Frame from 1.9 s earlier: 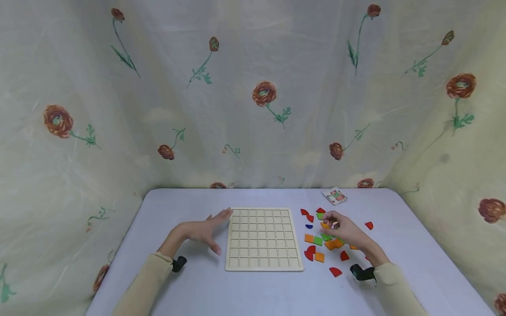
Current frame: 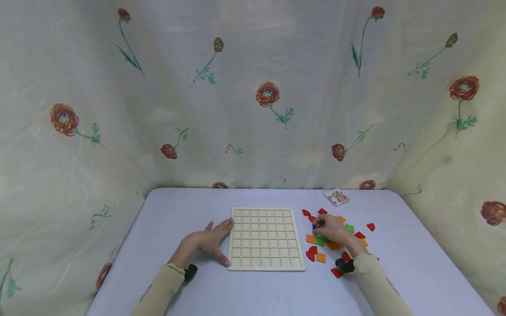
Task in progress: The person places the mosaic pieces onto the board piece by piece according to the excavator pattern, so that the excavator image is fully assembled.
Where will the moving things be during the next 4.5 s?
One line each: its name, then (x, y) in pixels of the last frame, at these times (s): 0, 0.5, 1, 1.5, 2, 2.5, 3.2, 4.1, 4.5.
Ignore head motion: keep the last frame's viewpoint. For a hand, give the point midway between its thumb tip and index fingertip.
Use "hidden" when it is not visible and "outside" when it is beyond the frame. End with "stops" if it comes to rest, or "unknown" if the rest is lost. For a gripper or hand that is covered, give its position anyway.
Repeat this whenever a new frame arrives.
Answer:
blue semicircle tile: (315, 226) (306, 223) (292, 225) stops
orange square tile: (326, 225) (326, 225) (326, 225) (326, 225) (326, 225) (325, 224) (324, 224) (303, 226) (293, 234)
right hand: (313, 224) (306, 221) (293, 222) (291, 222) (291, 222) (310, 214) (325, 221) (305, 223) (295, 229)

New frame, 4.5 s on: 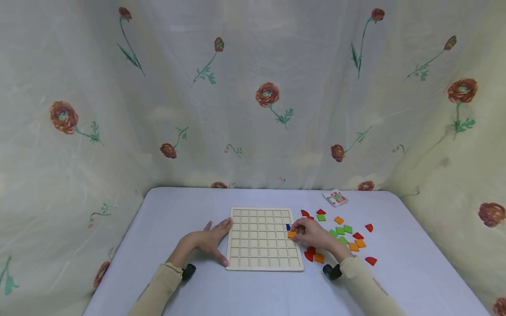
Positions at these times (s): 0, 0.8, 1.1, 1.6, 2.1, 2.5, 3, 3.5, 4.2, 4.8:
green square tile: (321, 218) (321, 218) (321, 218) (321, 218) (321, 218) (321, 218) (321, 218) (320, 221) (296, 223) (280, 227)
right hand: (294, 230) (292, 230) (292, 230) (292, 230) (294, 227) (316, 216) (323, 215) (320, 218) (298, 219) (282, 223)

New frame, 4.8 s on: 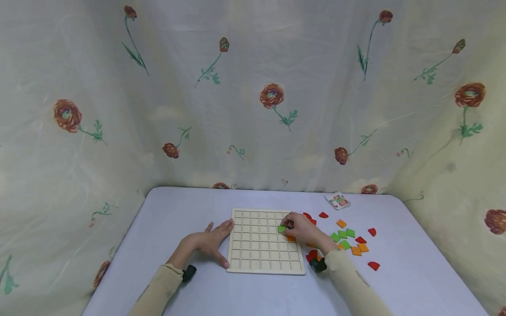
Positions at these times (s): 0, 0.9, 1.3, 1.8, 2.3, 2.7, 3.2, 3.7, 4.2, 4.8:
green square tile: (329, 241) (329, 241) (329, 241) (329, 239) (325, 238) (326, 238) (308, 230) (284, 236) stops
right hand: (284, 225) (295, 223) (325, 229) (329, 235) (326, 233) (324, 233) (307, 227) (286, 233) (284, 233) (289, 230)

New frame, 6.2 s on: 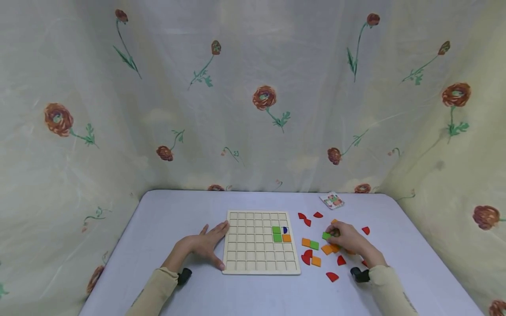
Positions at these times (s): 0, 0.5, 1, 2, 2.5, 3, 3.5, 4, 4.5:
green square tile: (327, 235) (307, 232) (271, 236) stops
right hand: (326, 232) (307, 228) (275, 232) (280, 230) (326, 227) (335, 228) stops

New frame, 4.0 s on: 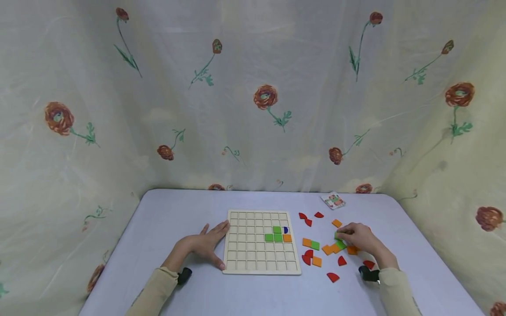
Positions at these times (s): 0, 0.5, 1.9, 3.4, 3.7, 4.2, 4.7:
green square tile: (338, 235) (338, 237) (268, 237) (260, 237) stops
green square tile: (346, 233) (346, 233) (346, 233) hidden (348, 235) (348, 235) (310, 227)
right hand: (337, 230) (337, 232) (271, 234) (329, 223) (346, 230) (347, 231) (311, 223)

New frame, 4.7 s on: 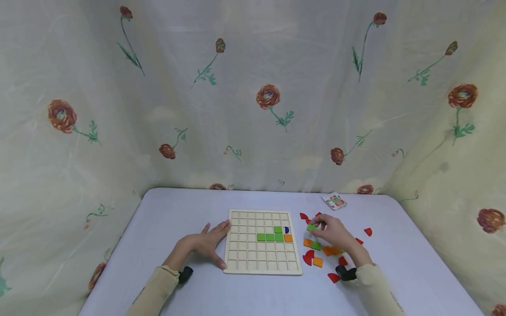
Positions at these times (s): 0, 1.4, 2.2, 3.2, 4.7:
green square tile: (311, 227) (260, 229) stops
red quarter-circle tile: (308, 221) (308, 221) hidden (310, 225) (269, 229)
right hand: (312, 223) (264, 223) (306, 215) (310, 221) (273, 225)

